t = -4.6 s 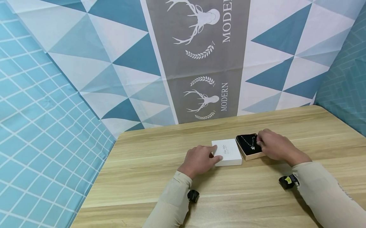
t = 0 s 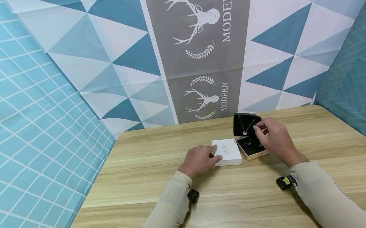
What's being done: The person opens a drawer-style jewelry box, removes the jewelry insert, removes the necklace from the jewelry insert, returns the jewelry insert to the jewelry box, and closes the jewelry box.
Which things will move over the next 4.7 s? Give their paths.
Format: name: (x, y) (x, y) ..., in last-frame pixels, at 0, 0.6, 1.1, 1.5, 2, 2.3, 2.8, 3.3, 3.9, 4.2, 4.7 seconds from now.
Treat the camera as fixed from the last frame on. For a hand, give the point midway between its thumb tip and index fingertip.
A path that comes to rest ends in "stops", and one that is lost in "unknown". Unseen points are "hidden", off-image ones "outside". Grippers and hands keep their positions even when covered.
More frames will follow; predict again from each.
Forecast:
black foam jewelry insert: (246, 125) (247, 123) (246, 123) (245, 123) (243, 123) (242, 124) (242, 123) (239, 125) (235, 127) (232, 128) (229, 130)
silver butterfly necklace: (245, 130) (245, 129) (245, 128) (244, 128) (242, 129) (241, 130) (241, 129) (238, 131) (234, 133) (232, 134) (229, 137)
left hand: (217, 153) (217, 153) (217, 153) (217, 153) (217, 153) (217, 153) (217, 153) (217, 154) (216, 152) (213, 143) (208, 139)
right hand: (254, 129) (256, 127) (255, 127) (255, 126) (253, 126) (252, 126) (252, 126) (249, 128) (245, 130) (243, 131) (240, 134)

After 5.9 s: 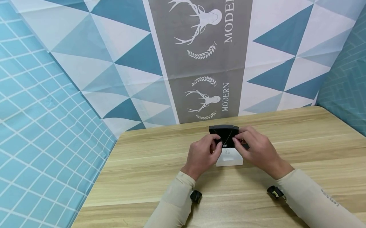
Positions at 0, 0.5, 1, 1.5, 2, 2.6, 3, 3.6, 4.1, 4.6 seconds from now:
right hand: (233, 139) (232, 142) (229, 144) stops

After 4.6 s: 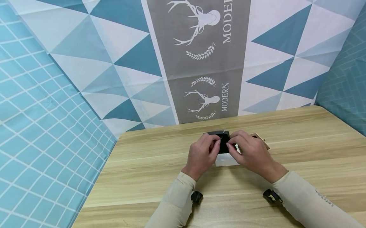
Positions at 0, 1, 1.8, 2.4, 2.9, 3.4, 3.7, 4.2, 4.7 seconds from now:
silver butterfly necklace: (221, 138) (219, 137) (217, 137) (216, 137) (214, 137) (211, 136) stops
left hand: (217, 141) (215, 139) (213, 137) (212, 137) (210, 137) (206, 136) stops

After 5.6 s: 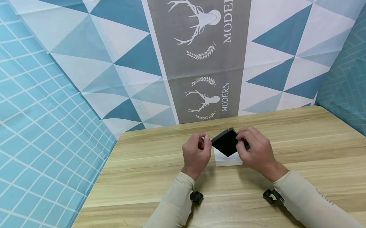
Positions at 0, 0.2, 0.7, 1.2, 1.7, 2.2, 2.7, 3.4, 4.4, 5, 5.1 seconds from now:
black foam jewelry insert: (226, 142) (226, 142) (227, 142) (228, 140) (229, 138) (232, 135) (233, 135) (231, 137) stops
silver butterfly necklace: (209, 139) (209, 139) (208, 138) (207, 137) (207, 135) (211, 133) (215, 139) (218, 145) (218, 147) (215, 147) (213, 147)
left hand: (204, 138) (204, 137) (202, 138) (200, 137) (200, 136) (201, 136) (205, 137) (212, 137) (211, 140) (206, 137) (205, 136)
right hand: (238, 140) (238, 139) (240, 138) (241, 138) (241, 136) (244, 133) (245, 132) (242, 133) stops

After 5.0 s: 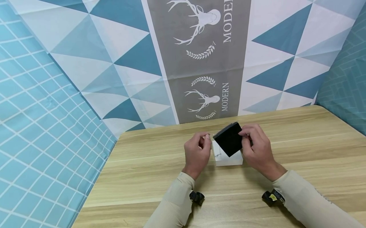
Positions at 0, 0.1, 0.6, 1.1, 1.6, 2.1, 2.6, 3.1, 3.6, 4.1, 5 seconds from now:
silver butterfly necklace: (215, 147) (213, 147) (204, 142) (201, 145) (200, 146) (195, 146) (195, 146) (195, 147) (193, 148) stops
left hand: (206, 136) (205, 136) (201, 134) (195, 132) (191, 132) (191, 133) (191, 135) (190, 136) (187, 138) stops

